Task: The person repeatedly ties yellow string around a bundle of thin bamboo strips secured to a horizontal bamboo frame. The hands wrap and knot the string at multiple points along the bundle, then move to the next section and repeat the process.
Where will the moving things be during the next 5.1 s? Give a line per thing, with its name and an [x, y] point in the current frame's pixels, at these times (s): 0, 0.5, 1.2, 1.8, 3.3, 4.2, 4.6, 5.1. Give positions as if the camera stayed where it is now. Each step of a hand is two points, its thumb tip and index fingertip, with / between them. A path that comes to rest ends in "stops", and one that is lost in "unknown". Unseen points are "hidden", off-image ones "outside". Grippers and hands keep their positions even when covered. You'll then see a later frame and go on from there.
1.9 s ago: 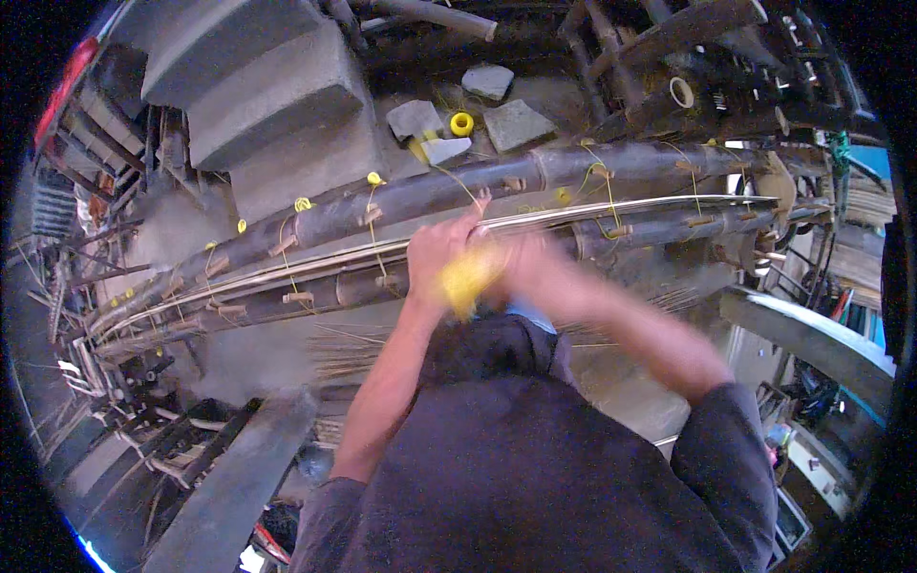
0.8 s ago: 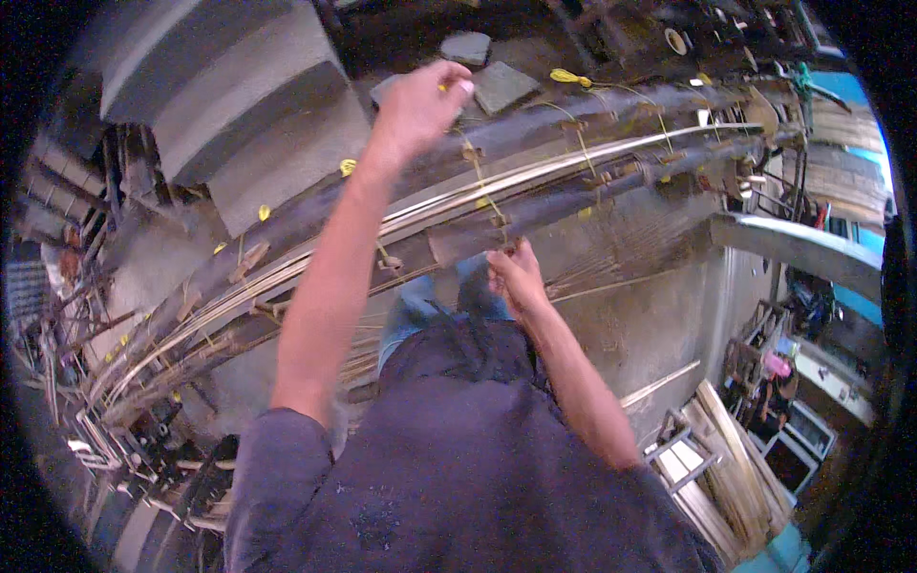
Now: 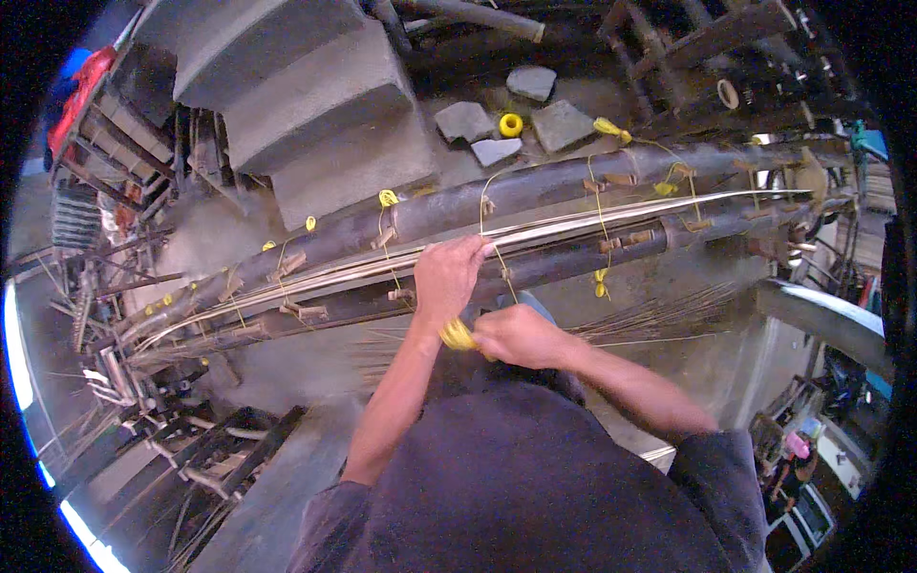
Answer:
yellow string bundle: [462, 200] [449, 152] hidden hidden hidden hidden hidden hidden
yellow string bundle: [458, 335] [535, 326] hidden hidden hidden hidden hidden hidden
yellow string bundle: [387, 198] [387, 198] [435, 155] [405, 352] hidden hidden hidden hidden
yellow string bundle: hidden hidden [319, 209] [463, 130] [323, 213] hidden hidden hidden
yellow string bundle: [311, 223] [311, 223] [311, 223] [311, 223] [311, 223] [315, 215] [289, 369] hidden
yellow string bundle: hidden hidden hidden hidden hidden [280, 230] [257, 226] [317, 206]
left hand: [486, 247]/[479, 245] [438, 129]/[429, 132] [403, 263]/[398, 261] [388, 164]/[385, 183] [202, 285]/[207, 279] [307, 282]/[309, 274] [275, 250]/[288, 262] [220, 224]/[235, 218]
right hand: [481, 341]/[488, 339] [466, 375]/[454, 353] [347, 156]/[372, 158] [416, 274]/[407, 262] [376, 252]/[388, 248] [286, 198]/[309, 204] [297, 368]/[309, 368] [290, 401]/[293, 361]

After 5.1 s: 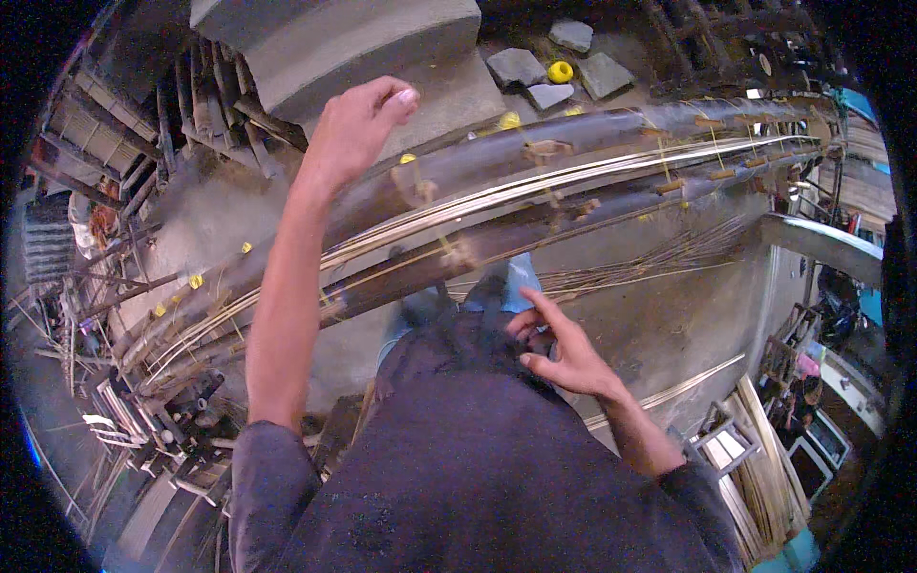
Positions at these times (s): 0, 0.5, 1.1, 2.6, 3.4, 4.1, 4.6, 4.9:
yellow string bundle: hidden [292, 240] [356, 120] hidden hidden hidden hidden hidden
yellow string bundle: [407, 159] [408, 247] [413, 345] hidden hidden hidden hidden hidden
yellow string bundle: hidden hidden hidden [328, 381] [333, 338] [333, 338] [333, 338] hidden
yellow string bundle: hidden hidden hidden hidden [270, 370] [214, 274] hidden hidden
yellow string bundle: hidden hidden hidden [245, 248] [245, 248] [286, 387] hidden hidden
left hand: [411, 94]/[411, 99] [436, 223]/[426, 214] [399, 179]/[414, 202] [308, 272]/[312, 276] [223, 309]/[228, 295] [239, 305]/[241, 304] [133, 161]/[172, 159] [150, 336]/[172, 322]
right hand: [524, 357]/[518, 300] [282, 182]/[302, 176] [411, 345]/[400, 333] [328, 362]/[336, 356] [271, 375]/[277, 369] [249, 387]/[262, 382] [268, 386]/[262, 374] [231, 401]/[228, 378]

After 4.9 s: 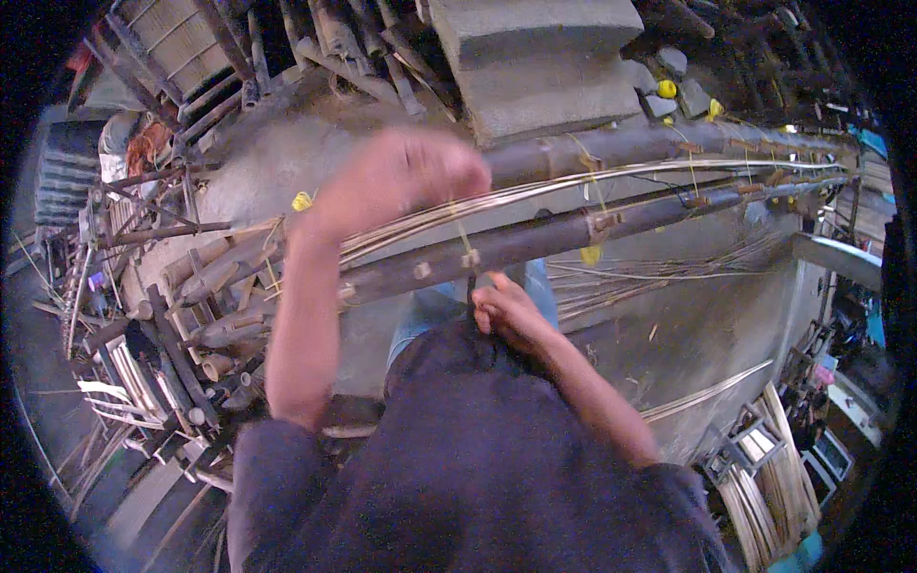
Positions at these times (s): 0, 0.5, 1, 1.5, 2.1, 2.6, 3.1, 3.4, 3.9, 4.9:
yellow string bundle: hidden [270, 17] [353, 46] [416, 78] [299, 201] hidden hidden hidden hidden hidden
yellow string bundle: [420, 159] [420, 159] [418, 307] [474, 287] hidden hidden hidden hidden hidden hidden
yellow string bundle: hidden hidden hidden hidden hidden hidden [274, 181] [267, 177] [252, 170] hidden
yellow string bundle: hidden [330, 197] [330, 197] [330, 197] [330, 197] [330, 197] [330, 197] [288, 171] [342, 383] hidden
left hand: [465, 162]/[478, 167] [451, 212]/[447, 208] [444, 228]/[447, 234] [386, 78]/[386, 87] [248, 285]/[260, 269] [283, 298]/[291, 283] [329, 258]/[331, 252] [328, 263]/[326, 263] [279, 182]/[295, 191] [298, 278]/[301, 277]
right hand: [494, 327]/[488, 292] [317, 78]/[339, 76] [428, 322]/[436, 314] [407, 328]/[395, 312] [392, 315]/[400, 311] [376, 349]/[376, 339] [273, 171]/[299, 158] [283, 154]/[298, 159] [349, 367]/[361, 363] [278, 221]/[300, 213]

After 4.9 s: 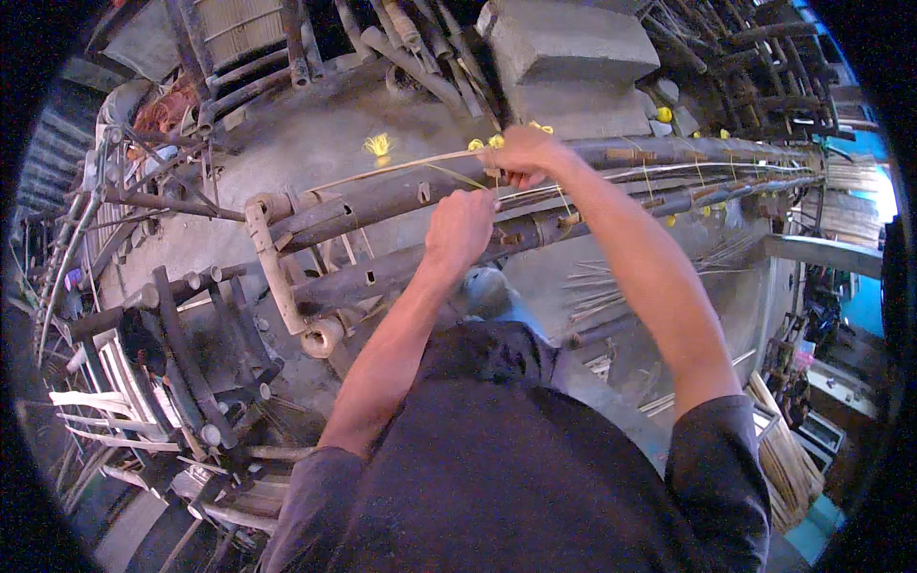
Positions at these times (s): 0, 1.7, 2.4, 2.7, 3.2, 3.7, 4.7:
long thin bamboo strip: hidden hidden [669, 275] [667, 268] [732, 283] [801, 263] [787, 180]
yellow string bundle: [378, 146] [355, 57] hidden hidden hidden hidden hidden
left hand: [495, 206]/[484, 210] [401, 59]/[404, 64] [731, 181]/[735, 162] [703, 204]/[705, 185] [698, 252]/[695, 236] [676, 262]/[670, 260] [540, 177]/[512, 181]
right hand: [488, 144]/[502, 146] [670, 401]/[675, 377] [614, 289]/[609, 291] [636, 273]/[632, 277] [659, 299]/[657, 298] [765, 242]/[763, 239] [643, 284]/[638, 287]

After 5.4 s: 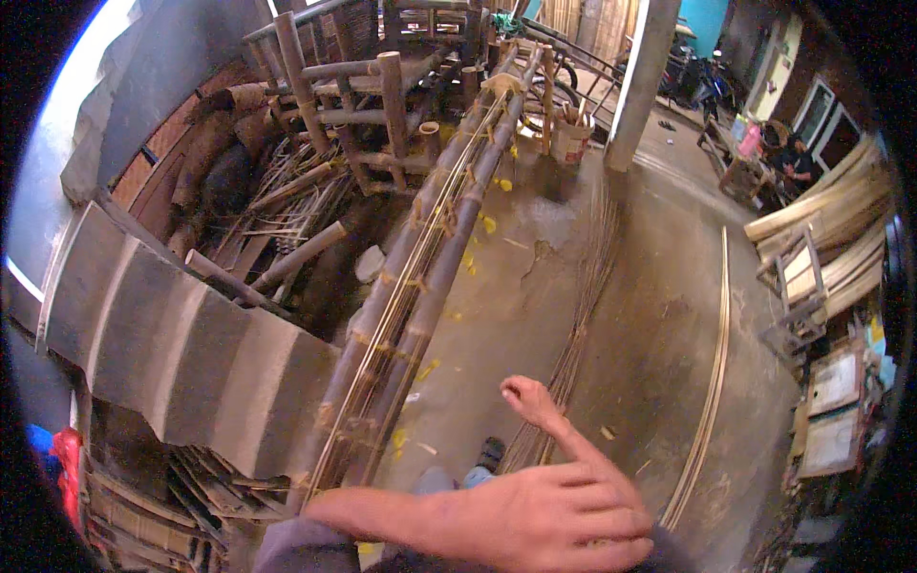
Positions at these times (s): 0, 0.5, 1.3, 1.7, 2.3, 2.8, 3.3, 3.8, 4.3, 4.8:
long thin bamboo strip: [408, 272] [408, 272] [427, 250] [452, 228] [441, 299] [436, 301] [458, 317] [461, 319] [431, 346] [431, 346]
yellow string bundle: hidden hidden hidden hidden hidden hidden [503, 80] [479, 103] [459, 123] hidden
yellow string bundle: hidden hidden hidden hidden hidden [459, 129] [459, 129] [530, 133] [533, 141] hidden
left hand: [584, 549]/[629, 530] [518, 239]/[520, 240] [513, 81]/[498, 73] [518, 66]/[501, 65] [486, 112]/[485, 129] [487, 125]/[484, 128] [496, 124]/[493, 127] [498, 124]/[496, 129] [448, 121]/[455, 125] [471, 98]/[466, 106]
right hand: [508, 394]/[506, 390] [605, 451]/[609, 457] [512, 65]/[504, 70] [530, 50]/[524, 54] [488, 83]/[491, 85] [557, 153]/[555, 156] [506, 80]/[501, 81] [490, 109]/[486, 114] [520, 117]/[512, 115] [543, 115]/[543, 118]

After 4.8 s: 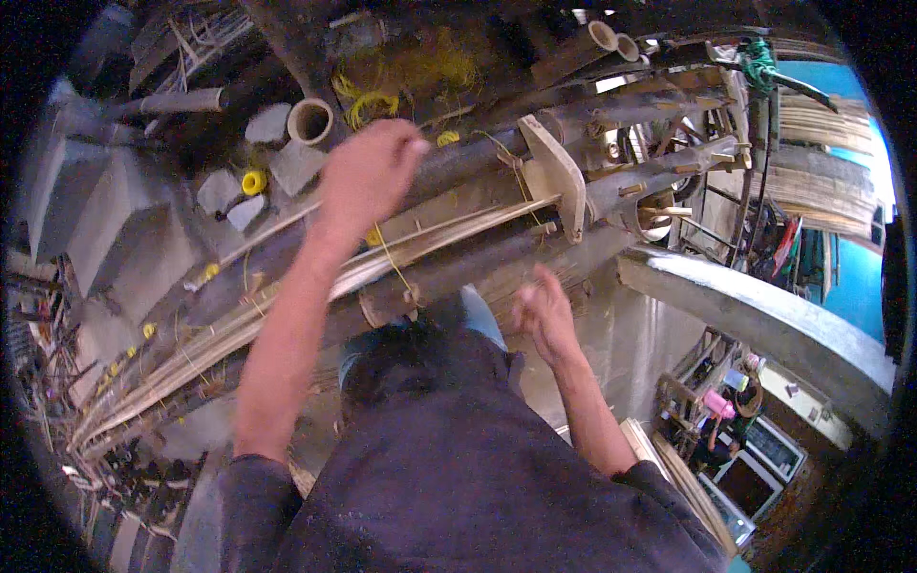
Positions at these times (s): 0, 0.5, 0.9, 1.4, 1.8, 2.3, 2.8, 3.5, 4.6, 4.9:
yellow string bundle: hidden hidden hidden hidden hidden hidden hidden hidden [264, 482] [158, 276]
yellow string bundle: hidden [493, 146] [506, 112] [513, 96] [421, 160] [421, 160] [421, 160] hidden hidden hidden
yellow string bundle: [447, 138] [488, 239] [514, 311] [556, 307] hidden hidden hidden hidden hidden hidden
yellow string bundle: hidden hidden hidden hidden hidden [178, 277] [175, 282] hidden [196, 248] hidden
left hand: [428, 150]/[412, 147] [512, 217]/[499, 218] [515, 212]/[506, 212] [437, 96]/[429, 107] [220, 227]/[224, 215] [282, 315]/[279, 310] [230, 253]/[251, 265] [230, 341]/[229, 324] [210, 362]/[209, 347] [163, 281]/[175, 297]
right hand: [512, 313]/[508, 309] [455, 147]/[428, 127] [528, 316]/[518, 306] [523, 376]/[501, 367] [330, 369]/[329, 352] [220, 230]/[221, 216] [300, 391]/[305, 387] [290, 420]/[287, 413] [202, 404]/[217, 401] [248, 418]/[254, 413]

